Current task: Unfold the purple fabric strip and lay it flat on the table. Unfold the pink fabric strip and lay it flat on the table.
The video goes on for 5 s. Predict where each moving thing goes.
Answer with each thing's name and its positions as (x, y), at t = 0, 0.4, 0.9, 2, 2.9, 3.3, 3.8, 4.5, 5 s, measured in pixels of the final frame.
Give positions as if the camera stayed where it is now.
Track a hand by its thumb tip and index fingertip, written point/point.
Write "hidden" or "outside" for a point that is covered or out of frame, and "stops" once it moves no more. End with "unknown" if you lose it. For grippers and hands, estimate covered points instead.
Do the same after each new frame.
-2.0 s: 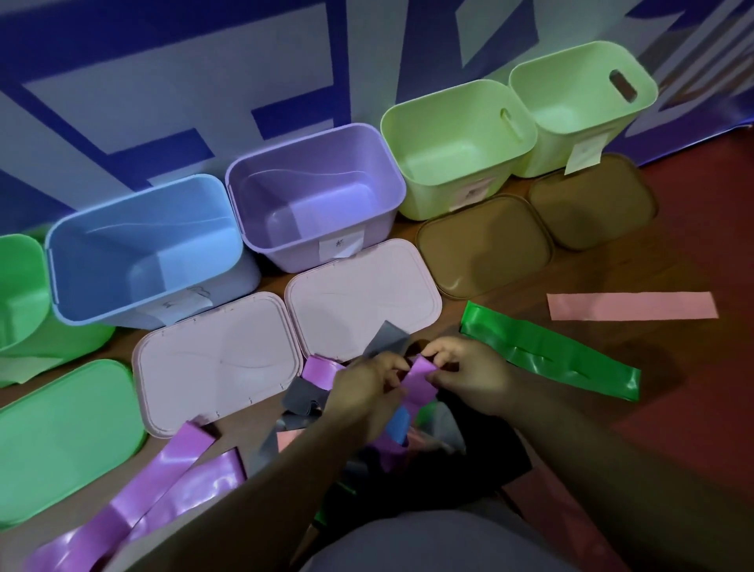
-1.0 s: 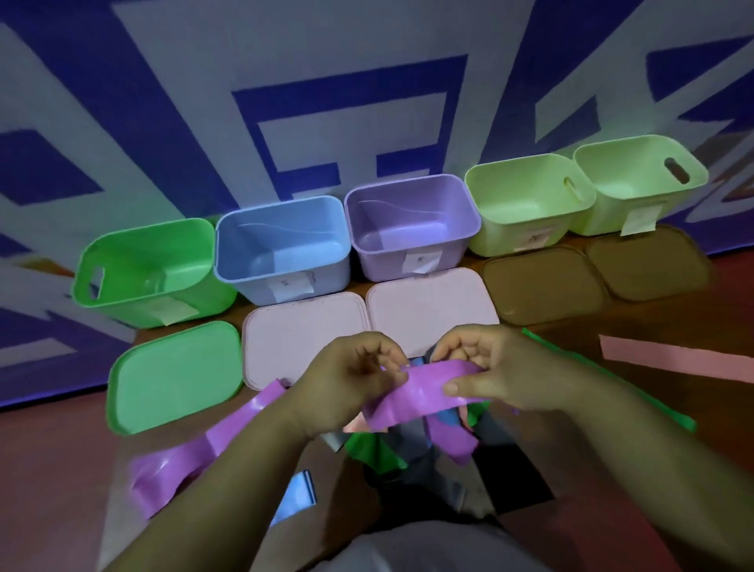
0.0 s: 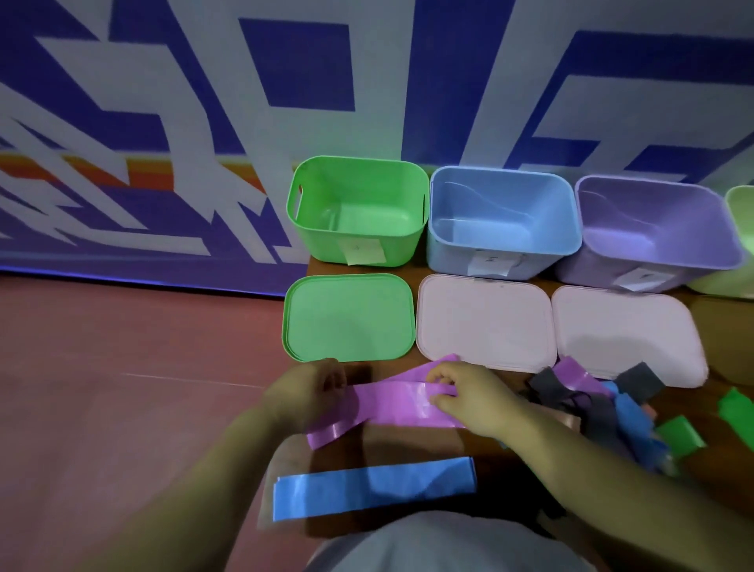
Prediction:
purple fabric strip: (395, 403) (408, 404) (365, 398) (365, 398) (365, 398) (365, 398) hidden hidden hidden
purple fabric strip: (577, 376) (577, 376) (577, 376) (576, 379) (575, 363) (480, 395) (388, 402) (408, 403) (367, 390)
left hand: (341, 393)/(339, 388) (361, 401)/(360, 378) (473, 414)/(474, 387) (579, 361)/(578, 362) (581, 302)/(597, 301) (436, 358)/(444, 359) (326, 381)/(326, 384) (358, 404)/(353, 381) (484, 443)/(477, 404)
right hand: (437, 397)/(429, 383) (463, 395)/(455, 375) (591, 410)/(582, 389) (624, 381)/(619, 372) (654, 417)/(655, 380) (570, 421)/(554, 397) (435, 397)/(417, 379) (471, 412)/(462, 391) (586, 467)/(577, 442)

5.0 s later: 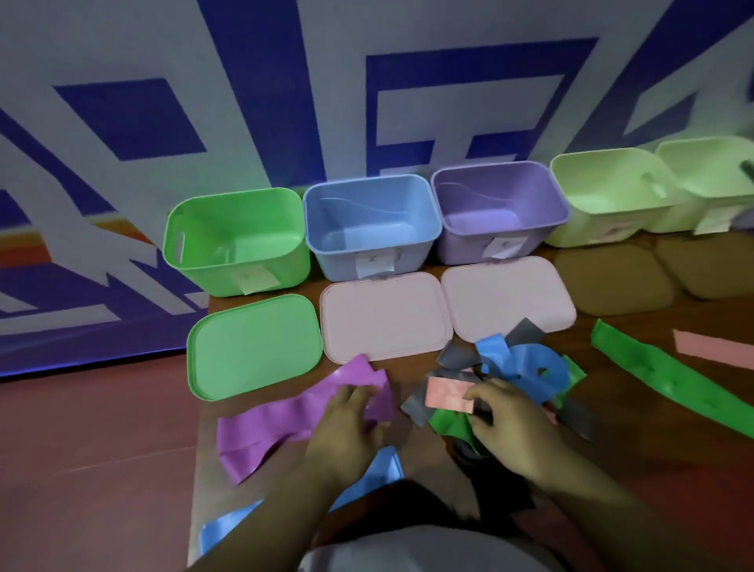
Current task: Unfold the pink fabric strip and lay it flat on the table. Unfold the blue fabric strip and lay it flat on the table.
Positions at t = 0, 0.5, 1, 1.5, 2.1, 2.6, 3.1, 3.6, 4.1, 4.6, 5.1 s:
pink fabric strip: (449, 394) (449, 394) (454, 390) (499, 369) (545, 334) (552, 367) (566, 378) (659, 369) (749, 355) stops
left hand: (385, 427)/(377, 393) (448, 404)/(439, 382) (437, 394)/(445, 376) (493, 378)/(487, 378) (500, 375)/(510, 364) (499, 409)/(491, 391) (501, 377)/(489, 372) (597, 338)/(608, 336) (727, 322)/(727, 309) (604, 340)/(605, 327) (523, 408)/(522, 378)
right hand: (476, 422)/(466, 401) (491, 411)/(483, 395) (467, 395)/(469, 370) (518, 355)/(511, 339) (608, 285)/(617, 268) (644, 320)/(647, 307) (688, 371)/(693, 363) outside outside (684, 366)/(670, 356) (579, 415)/(583, 415)

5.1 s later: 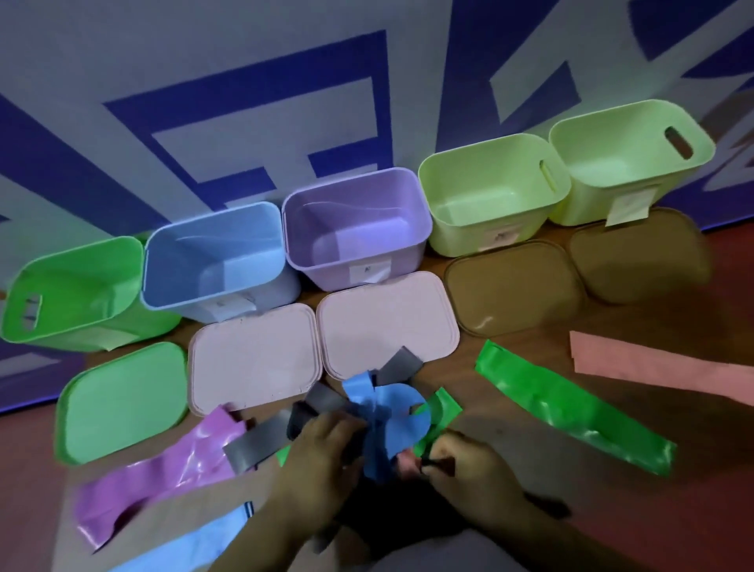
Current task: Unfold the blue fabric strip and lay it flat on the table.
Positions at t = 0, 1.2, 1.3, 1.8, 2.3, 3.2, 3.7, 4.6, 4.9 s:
pink fabric strip: (408, 465) (444, 435) (470, 443) (547, 400) (520, 381) (574, 405) (667, 367) stops
left hand: (359, 467)/(365, 431) (432, 443)/(432, 449) (453, 434)/(447, 450) (535, 394)/(558, 396) (503, 406)/(499, 373) (554, 413)/(551, 378) (607, 353)/(613, 343) (465, 412)/(453, 385) (368, 459)/(357, 432)
right hand: (427, 469)/(440, 464) (465, 431)/(464, 434) (487, 416)/(484, 415) (589, 477)/(593, 418) (597, 392)/(597, 388) (677, 366)/(675, 365) outside (553, 407)/(547, 384) (450, 422)/(447, 400)

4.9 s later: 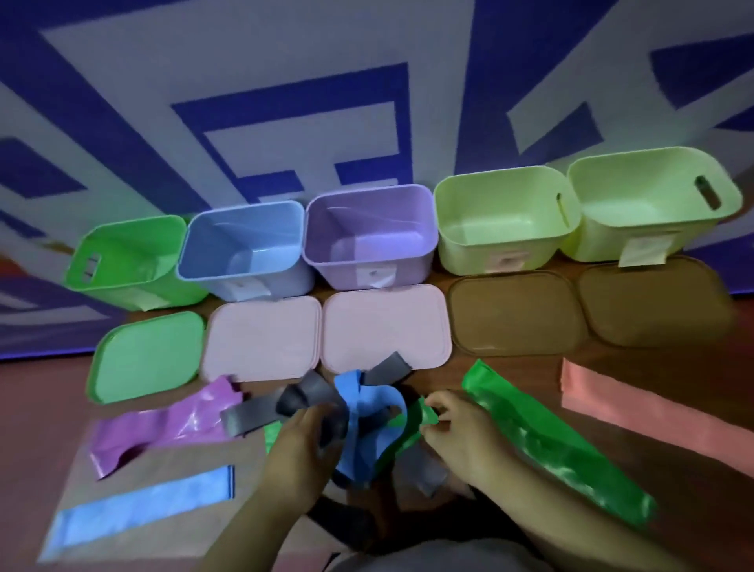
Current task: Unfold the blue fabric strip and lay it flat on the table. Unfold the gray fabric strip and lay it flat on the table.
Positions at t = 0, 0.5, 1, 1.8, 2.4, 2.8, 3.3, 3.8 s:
blue fabric strip: (369, 427) (354, 426) (356, 436) (376, 469) (65, 536) (35, 526) (33, 501) (33, 501)
gray fabric strip: (259, 412) (259, 412) (259, 412) (259, 412) (259, 412) (259, 412) (259, 412) (286, 406)
left hand: (339, 445)/(335, 419) (322, 429)/(323, 395) (362, 445)/(378, 406) (332, 472)/(331, 452) (92, 511)/(104, 479) (78, 515)/(95, 482) (139, 486)/(153, 447) (235, 434)/(246, 394)
right hand: (423, 427)/(423, 407) (391, 427)/(394, 384) (396, 430)/(377, 381) (432, 406)/(419, 387) (224, 450)/(214, 438) (196, 477)/(192, 458) (239, 458)/(240, 436) (310, 432)/(310, 409)

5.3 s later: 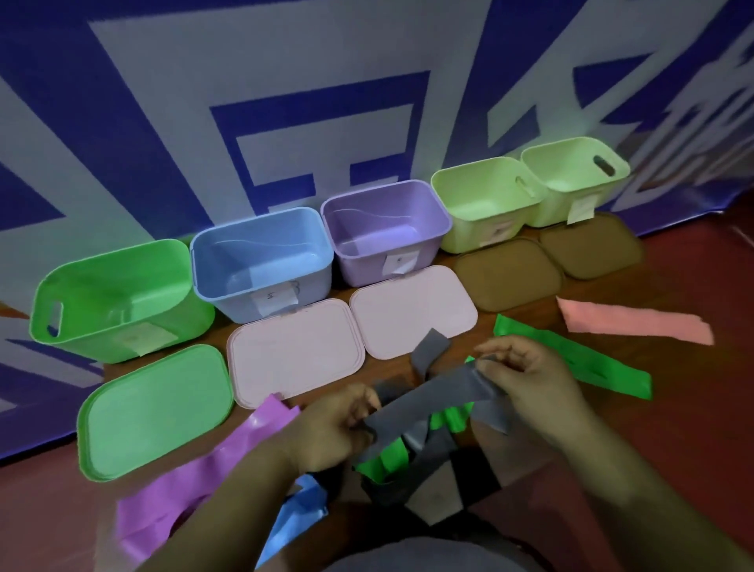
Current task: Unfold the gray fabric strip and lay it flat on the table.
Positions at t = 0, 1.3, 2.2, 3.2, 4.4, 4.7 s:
gray fabric strip: (430, 399) (556, 371) stops
green fabric strip: (454, 416) (472, 387) (462, 390) (492, 355) (596, 353) (596, 353)
left hand: (367, 438)/(379, 414) (475, 384)/(468, 359) (459, 411)/(447, 381) (420, 379)/(415, 360) (471, 340)/(473, 324) (408, 388)/(403, 364)
right hand: (480, 364)/(476, 354) (534, 395)/(524, 382) (479, 366)/(466, 355) (579, 328)/(582, 316) (577, 380)/(577, 361) (510, 396)/(501, 386)

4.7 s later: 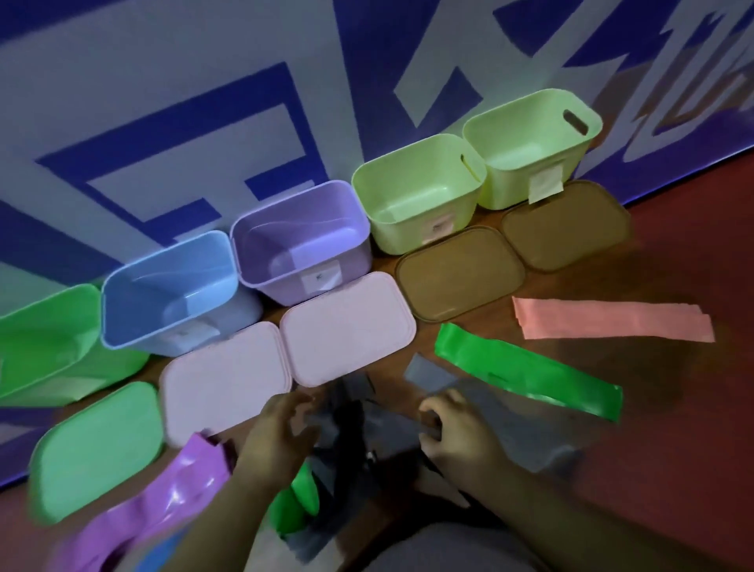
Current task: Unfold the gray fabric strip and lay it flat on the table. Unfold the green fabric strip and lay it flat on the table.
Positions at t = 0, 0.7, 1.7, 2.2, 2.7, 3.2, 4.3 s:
green fabric strip: (295, 501) (290, 490) (406, 426) (552, 386) (525, 372) stops
gray fabric strip: (389, 429) (389, 429) (389, 429) (389, 429) (389, 429) (389, 429) (436, 415)
left hand: (315, 428)/(312, 401) (265, 515)/(261, 489) (342, 443)/(344, 404) (512, 389)/(520, 374) (482, 358)/(497, 335) (429, 392)/(426, 369) (387, 412)/(381, 371)
right hand: (426, 435)/(423, 419) (295, 528)/(297, 487) (397, 404)/(382, 388) (581, 354)/(568, 335) (575, 367)/(570, 357) (494, 398)/(493, 387) (492, 422)/(482, 406)

